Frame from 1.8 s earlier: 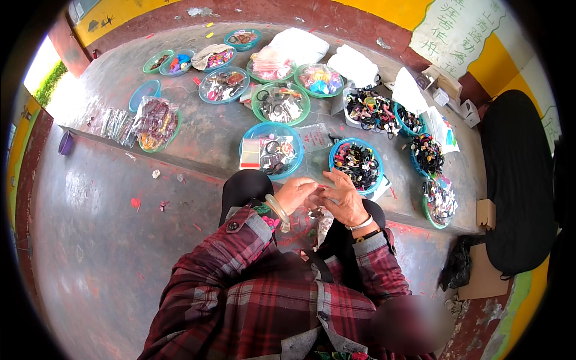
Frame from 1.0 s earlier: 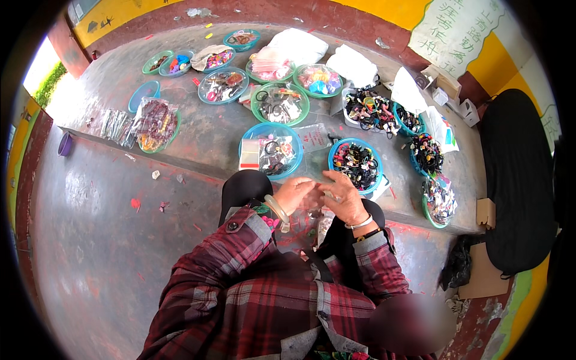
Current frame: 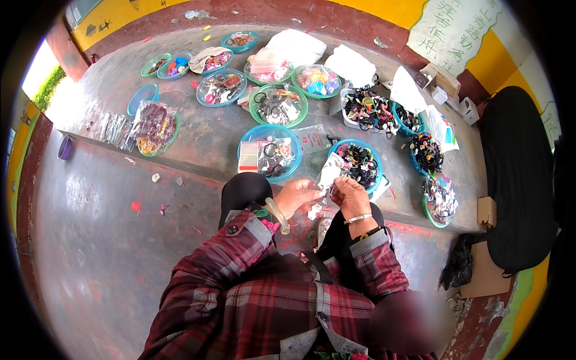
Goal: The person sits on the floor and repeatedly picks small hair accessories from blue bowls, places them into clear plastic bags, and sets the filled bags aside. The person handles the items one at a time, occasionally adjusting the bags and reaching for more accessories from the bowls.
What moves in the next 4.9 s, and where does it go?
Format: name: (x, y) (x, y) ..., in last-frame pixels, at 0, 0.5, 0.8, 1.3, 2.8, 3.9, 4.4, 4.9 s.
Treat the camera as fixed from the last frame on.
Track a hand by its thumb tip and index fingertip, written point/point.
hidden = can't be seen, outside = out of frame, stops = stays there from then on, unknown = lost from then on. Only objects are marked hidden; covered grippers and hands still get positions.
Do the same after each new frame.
small clear plastic bag: (328, 176) (323, 184) (319, 191) (323, 193) hidden (320, 193) stops
left hand: (320, 191)/(320, 192) (317, 192)/(319, 188) (312, 184)/(318, 182) (310, 183)/(316, 183) (314, 196)/(319, 192) (313, 192)/(318, 188) (314, 198)/(319, 193) (315, 198)/(319, 195)
right hand: (339, 178)/(338, 180) (333, 182)/(330, 183) (324, 188)/(321, 188) (328, 186)/(325, 186) (320, 196)/(321, 190) (325, 192)/(325, 186) (320, 198)/(322, 196) (323, 195)/(325, 195)

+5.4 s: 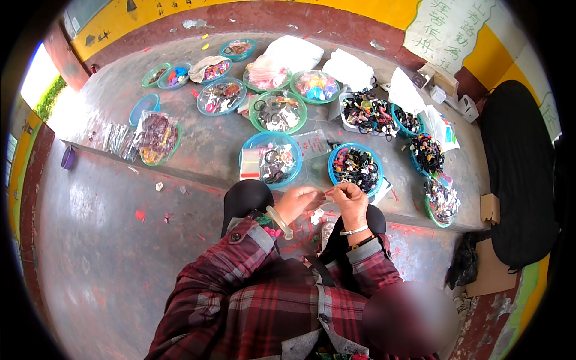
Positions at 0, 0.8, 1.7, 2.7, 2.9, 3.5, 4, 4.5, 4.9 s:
small clear plastic bag: (324, 196) (312, 197) (311, 200) (321, 197) stops
small pink hair accessory: hidden hidden (406, 251) (326, 193) (324, 196) (322, 204) stops
right hand: (336, 191)/(333, 191) (400, 244)/(401, 243) (411, 243)/(406, 246) (329, 194)/(329, 194) (328, 196)/(327, 195) (334, 198)/(330, 195) (332, 201)/(327, 197) (335, 192)/(332, 187) (327, 197)/(326, 195)

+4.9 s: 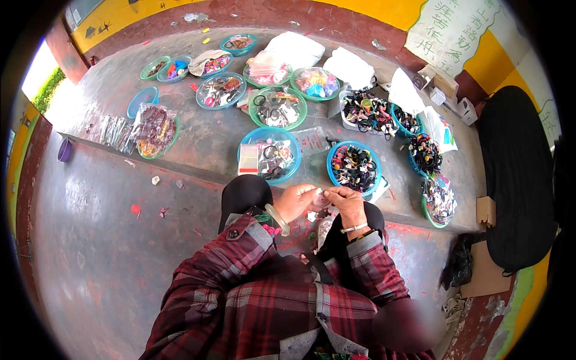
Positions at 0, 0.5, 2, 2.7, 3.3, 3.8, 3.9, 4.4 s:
small clear plastic bag: (321, 198) (322, 193) (320, 198) (320, 199) (320, 202) (325, 196) (333, 192) (332, 190)
small pink hair accessory: (321, 199) (322, 196) (320, 200) (319, 199) (319, 202) (325, 197) (333, 192) (332, 190)
left hand: (316, 191)/(322, 194) (314, 187)/(318, 185) (316, 191)/(319, 192) (313, 187)/(319, 193) (320, 191)/(320, 196) (309, 181)/(311, 190) (304, 176)/(308, 186) (323, 202)/(321, 204)
right hand: (327, 193)/(326, 192) (334, 190)/(334, 189) (326, 196)/(326, 192) (333, 191)/(330, 192) (329, 193)/(327, 195) (340, 188)/(337, 191) (347, 185)/(343, 190) (349, 184)/(345, 189)

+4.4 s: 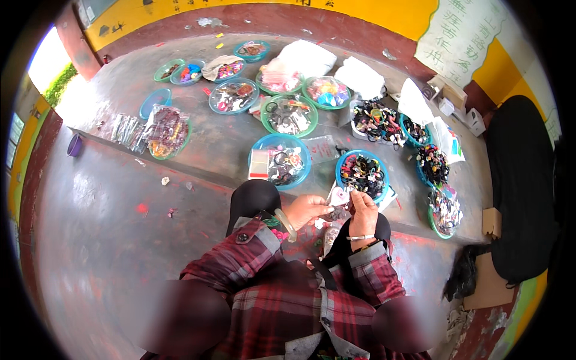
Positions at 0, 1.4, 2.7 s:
stack of clear zip bags with red stripe: (259, 164) (259, 164) (325, 183)
left hand: (330, 209)/(328, 211) (264, 187)/(262, 191) (306, 196)/(304, 193)
right hand: (356, 192)/(352, 197) (345, 195)/(338, 193) (344, 190)/(339, 186)

